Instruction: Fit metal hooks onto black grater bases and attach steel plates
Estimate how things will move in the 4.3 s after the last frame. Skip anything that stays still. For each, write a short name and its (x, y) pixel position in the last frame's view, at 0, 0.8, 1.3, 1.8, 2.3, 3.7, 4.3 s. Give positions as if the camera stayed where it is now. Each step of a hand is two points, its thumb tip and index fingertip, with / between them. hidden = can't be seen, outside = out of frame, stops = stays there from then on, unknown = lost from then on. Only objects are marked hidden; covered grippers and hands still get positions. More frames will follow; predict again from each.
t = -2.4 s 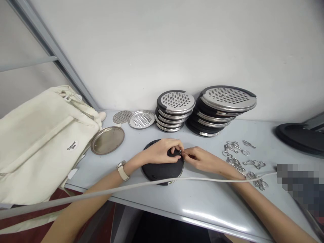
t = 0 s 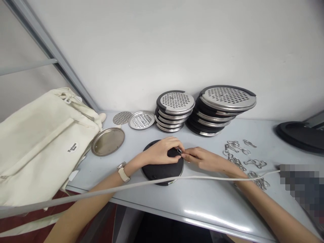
right hand: (182, 155)/(186, 164) (186, 159)/(191, 165) (184, 158)/(191, 167) (184, 159)/(192, 167) (184, 158)/(191, 165) (185, 158)/(195, 163) (185, 154)/(191, 165)

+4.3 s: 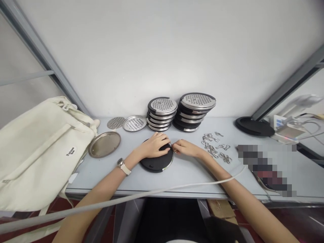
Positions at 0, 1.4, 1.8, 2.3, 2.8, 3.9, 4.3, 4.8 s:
right hand: (174, 146)/(179, 153) (171, 145)/(177, 149) (172, 146)/(176, 151) (172, 146)/(175, 148) (172, 147)/(176, 151) (175, 148)/(178, 154) stops

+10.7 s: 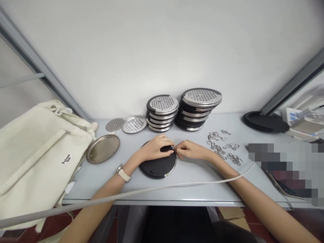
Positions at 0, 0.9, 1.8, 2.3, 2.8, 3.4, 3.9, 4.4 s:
right hand: (178, 152)/(182, 159) (175, 151)/(184, 154) (175, 151)/(184, 154) (176, 148)/(181, 157) (175, 150)/(179, 156) (176, 151)/(181, 155) (177, 150)/(181, 154) (173, 147)/(179, 152)

